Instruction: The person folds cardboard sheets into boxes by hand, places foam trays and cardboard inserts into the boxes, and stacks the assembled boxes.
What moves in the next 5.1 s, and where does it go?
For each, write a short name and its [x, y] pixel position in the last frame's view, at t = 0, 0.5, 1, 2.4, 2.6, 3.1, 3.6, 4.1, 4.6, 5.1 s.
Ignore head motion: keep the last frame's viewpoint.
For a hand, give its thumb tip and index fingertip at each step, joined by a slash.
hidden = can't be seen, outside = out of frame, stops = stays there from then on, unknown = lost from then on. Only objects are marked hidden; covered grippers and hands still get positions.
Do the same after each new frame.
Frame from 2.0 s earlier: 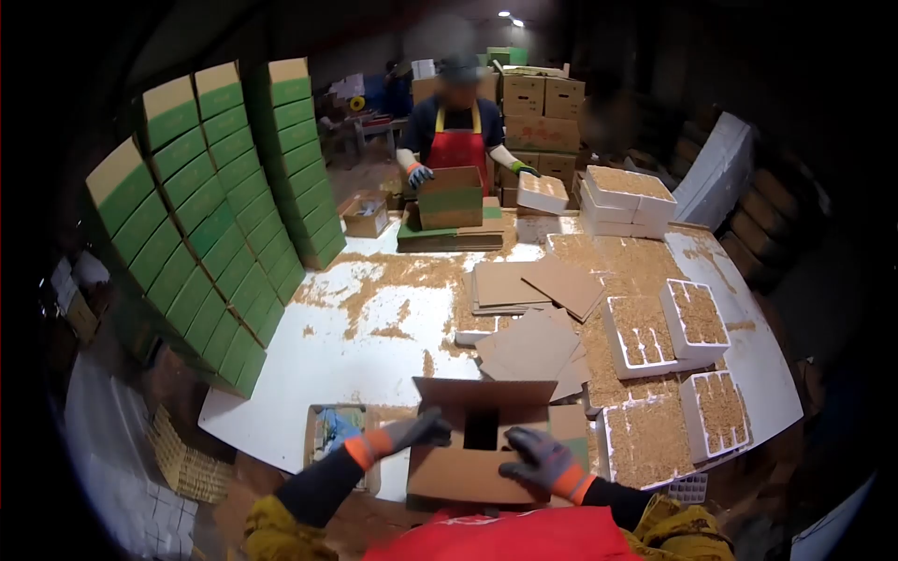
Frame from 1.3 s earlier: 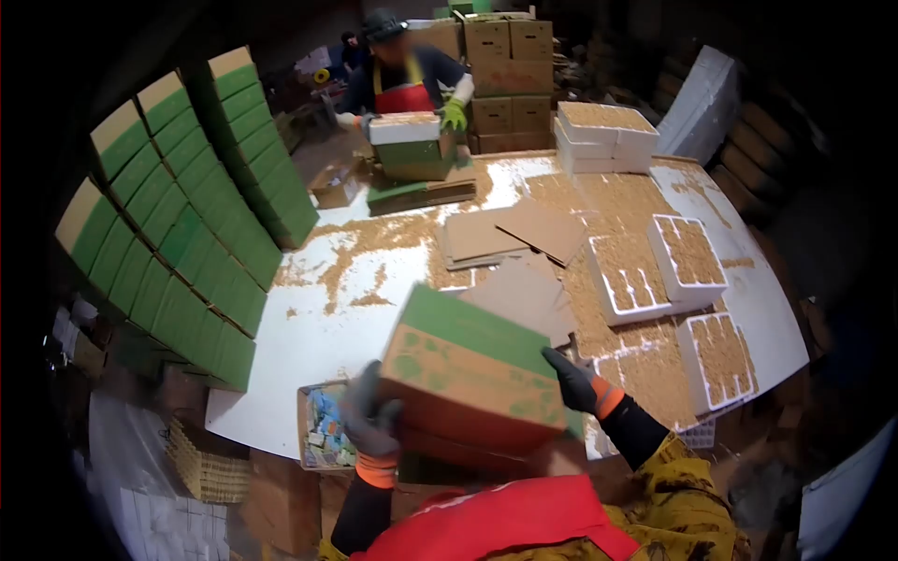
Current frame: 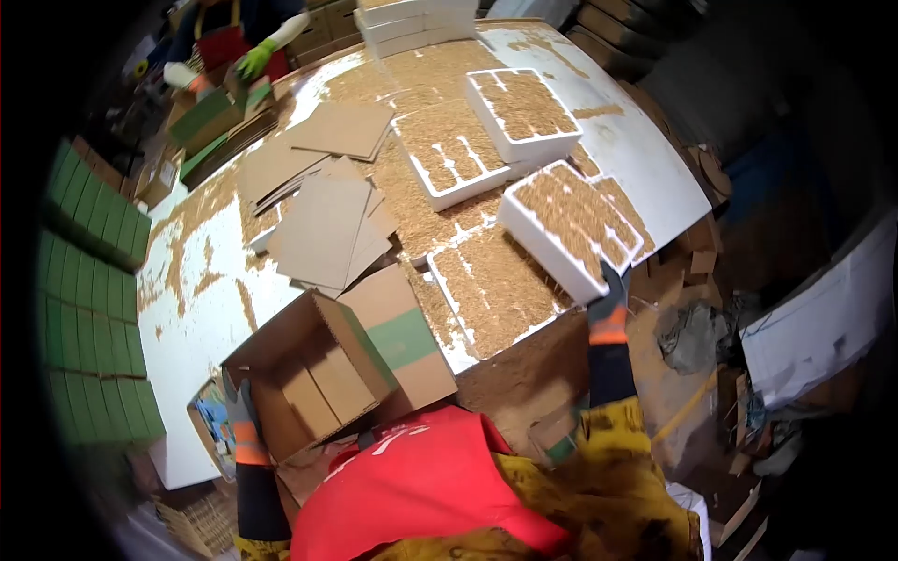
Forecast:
green and brown cardboard box: [309, 379] [274, 399] [309, 374] [318, 376] [318, 376] [318, 376] [318, 376] [307, 376] [305, 374] [314, 376]
white foam tray with sawdust: [572, 229] [300, 379] [296, 385] [323, 377] [323, 377] [323, 377] [323, 377] hidden hidden hidden
flat cardboard insert: [320, 231] [320, 231] [320, 231] [289, 258] [279, 257] [275, 238] [199, 288] [282, 394] [291, 392] [310, 380]
small printed packet: hidden hidden hidden hidden hidden [211, 445] [251, 388] hidden hidden hidden
left hand: [245, 383]/[224, 370] [232, 387]/[230, 374] [249, 389]/[241, 372] [217, 440]/[215, 438] [219, 445]/[219, 445] [210, 451]/[217, 454] [239, 419]/[236, 399] [242, 421]/[239, 408] [244, 414]/[245, 402] [291, 404]/[267, 395]
right hand: [605, 266]/[621, 249] [355, 398]/[354, 305] [350, 384]/[337, 337] [336, 240]/[304, 232] [320, 248]/[285, 240] [317, 238]/[294, 234] [281, 292]/[264, 283] [314, 437]/[301, 424] [342, 389]/[308, 379] [332, 364]/[350, 324]

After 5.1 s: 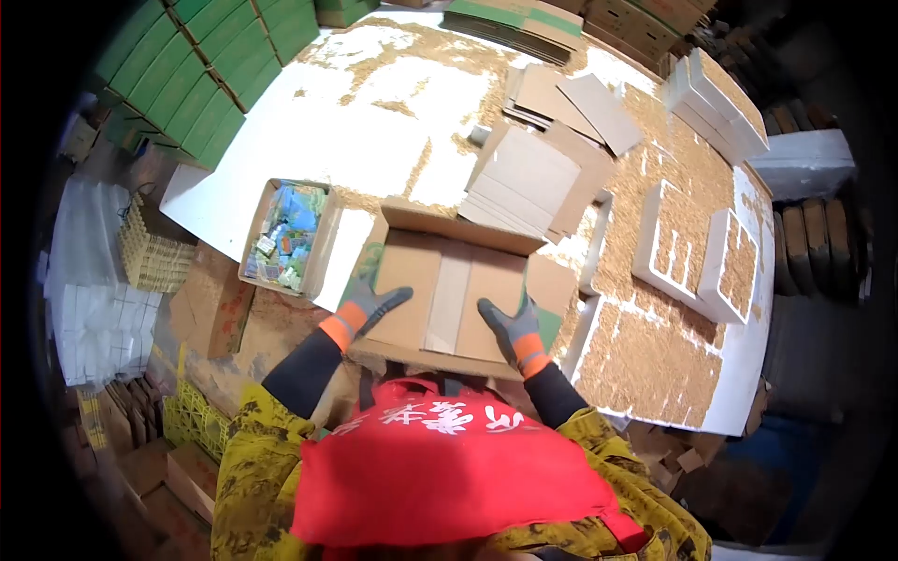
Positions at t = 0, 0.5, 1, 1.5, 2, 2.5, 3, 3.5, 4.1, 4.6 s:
green and brown cardboard box: [449, 295] [427, 141] [347, 121] stops
green and brown cardboard box: [544, 311] [544, 311] [544, 311] [455, 291] [522, 319] [503, 318] [466, 306] [459, 327] [456, 333] [487, 259]
flat cardboard insert: [449, 297] [410, 139] [336, 119] stops
left hand: [409, 296]/[378, 259] [369, 248]/[349, 221] [394, 274]/[360, 231] [380, 260]/[359, 229] [399, 223]/[408, 213] [367, 202]/[345, 201] [426, 281]/[429, 265] [383, 239]/[388, 224] [396, 250]/[393, 232] [347, 207]/[357, 185]
right hand: [486, 308]/[517, 288] [476, 166]/[476, 163] [387, 145]/[418, 145] [554, 315]/[573, 315] [599, 324]/[656, 306] [524, 415]/[536, 411] [473, 345]/[497, 289] [532, 330]/[544, 299] [568, 378]/[559, 344] [559, 348]/[578, 314]

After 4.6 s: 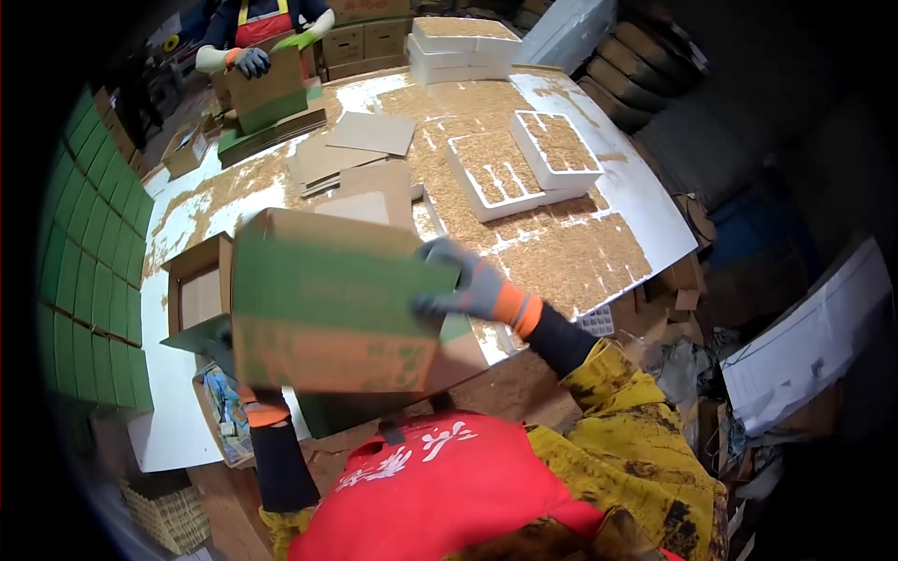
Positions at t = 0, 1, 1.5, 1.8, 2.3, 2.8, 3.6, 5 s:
green and brown cardboard box: [337, 302] [356, 367] [364, 342] [321, 365] [366, 350] [366, 350] [366, 350] [313, 233]
white foam tray with sawdust: [557, 149] [552, 175] [492, 214] [405, 318] [368, 352] [372, 352] [372, 352] hidden
flat cardboard insert: [354, 210] [354, 210] [354, 210] [354, 210] [354, 210] [346, 244] [351, 216] hidden
small printed packet: hidden hidden hidden hidden hidden [231, 416] [328, 340] hidden
left hand: [243, 346]/[239, 328] [294, 378]/[287, 373] [312, 346]/[289, 328] [298, 363]/[287, 340] [235, 384]/[231, 375] [235, 416]/[223, 407] [306, 365]/[298, 334] [176, 336]/[175, 323]
right hand: [424, 313]/[421, 281] [574, 199]/[577, 195] [560, 249]/[555, 230] [470, 310]/[471, 256] [415, 338]/[422, 317] [359, 248]/[386, 221] [405, 245]/[390, 227] [349, 237]/[329, 248]

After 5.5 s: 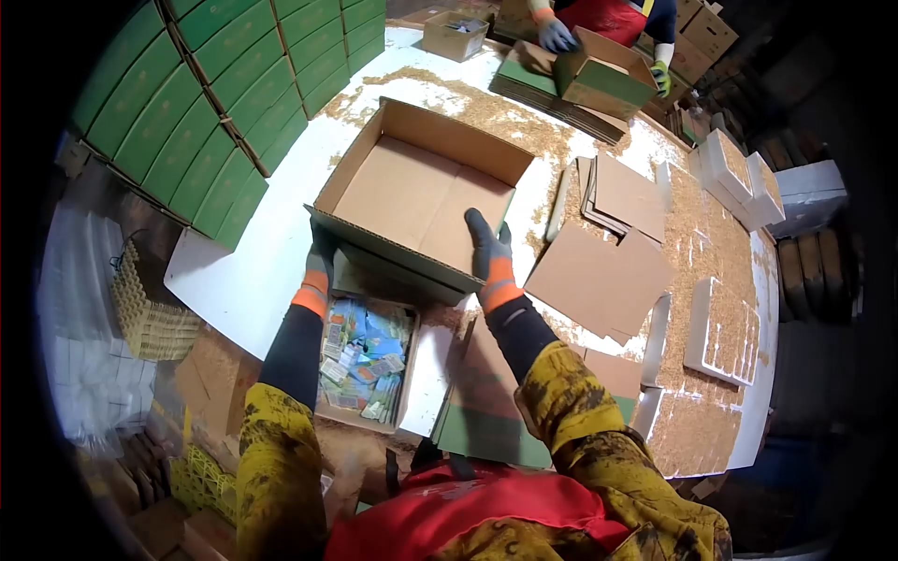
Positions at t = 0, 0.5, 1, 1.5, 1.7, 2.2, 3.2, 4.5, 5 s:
green and brown cardboard box: [519, 400] [519, 400] [578, 374] [583, 414] [590, 405] [562, 399] [595, 379] [532, 407] [555, 424]
white foam tray with sawdust: [671, 435] [671, 435] [671, 435] [671, 435] [671, 435] [671, 435] [671, 435] [689, 451] [582, 437]
left hand: [307, 211]/[328, 203] [406, 321]/[392, 289] [530, 404]/[504, 375] [570, 420]/[560, 408] [572, 413]/[559, 404] [591, 426]/[570, 429] [539, 401]/[552, 382] [542, 379]/[521, 355] [528, 388]/[515, 366]
right hand: [473, 216]/[494, 219] [596, 362]/[615, 343] [692, 406]/[694, 394] [646, 473]/[681, 437] [640, 499]/[657, 479] [631, 514]/[636, 468] [685, 442]/[687, 415] [722, 483]/[724, 459] [641, 454]/[661, 414]

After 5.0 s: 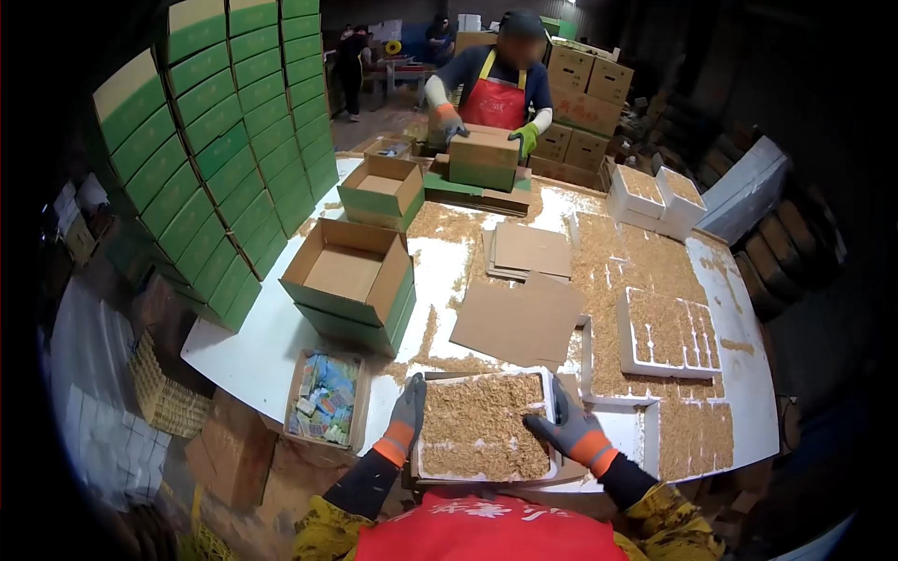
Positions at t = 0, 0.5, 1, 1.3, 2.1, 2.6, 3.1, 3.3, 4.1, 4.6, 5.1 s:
green and brown cardboard box: [484, 438] [486, 429] [484, 431] [484, 431] [484, 431] [484, 431] [484, 431] [488, 439] [484, 427] [496, 283] [349, 261]
flat cardboard insert: [512, 324] [512, 324] [501, 316] [507, 320] [563, 328] [571, 352] [574, 324] [496, 386] [496, 428] [526, 285] [339, 257]
small printed packet: hidden hidden hidden hidden [306, 392] [318, 399] [432, 403] hidden hidden hidden hidden
left hand: [423, 383]/[422, 377] [408, 388]/[406, 374] [328, 403]/[318, 380] [327, 402]/[316, 389] [308, 398]/[299, 398] [322, 408]/[309, 407] [402, 405]/[406, 394] [437, 431]/[434, 401] [464, 438]/[437, 415] [283, 307]/[286, 295] [279, 293]/[292, 292]
right hand: [531, 425]/[555, 394] [537, 418]/[546, 412] [511, 331]/[516, 287] [522, 315]/[533, 284] [601, 326]/[605, 321] [609, 353]/[613, 350] [608, 352]/[613, 345] [542, 415]/[536, 407] [523, 432]/[544, 416] [524, 315]/[504, 313] [374, 262]/[390, 262]

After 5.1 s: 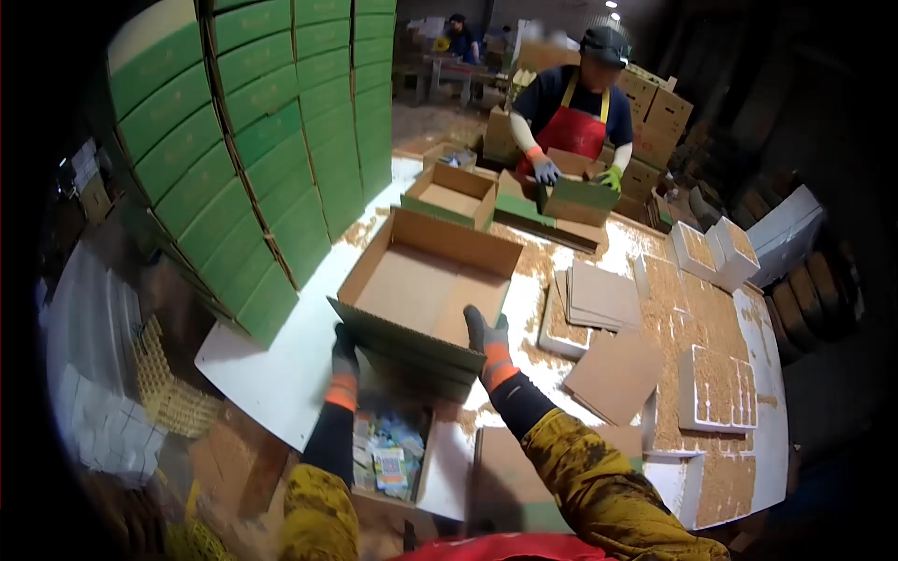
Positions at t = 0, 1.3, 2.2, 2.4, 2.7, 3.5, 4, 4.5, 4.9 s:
green and brown cardboard box: [526, 477] [599, 459] [591, 500] [608, 462] [593, 500] [585, 492] [516, 490] [530, 473] [547, 470]
left hand: [333, 321]/[345, 318] [557, 479]/[531, 463] [561, 470]/[551, 461] [574, 443]/[552, 432] [582, 507]/[560, 494] [566, 472]/[538, 458] [470, 432]/[477, 425] [518, 461]/[509, 444] [528, 456]/[522, 436]
right hand: [470, 310]/[483, 307] [678, 473]/[679, 462] [621, 530]/[639, 501] [626, 542]/[637, 525] outside/[642, 553] [661, 473]/[653, 462] [587, 553]/[583, 546] [722, 512]/[714, 507] [735, 525]/[739, 516]

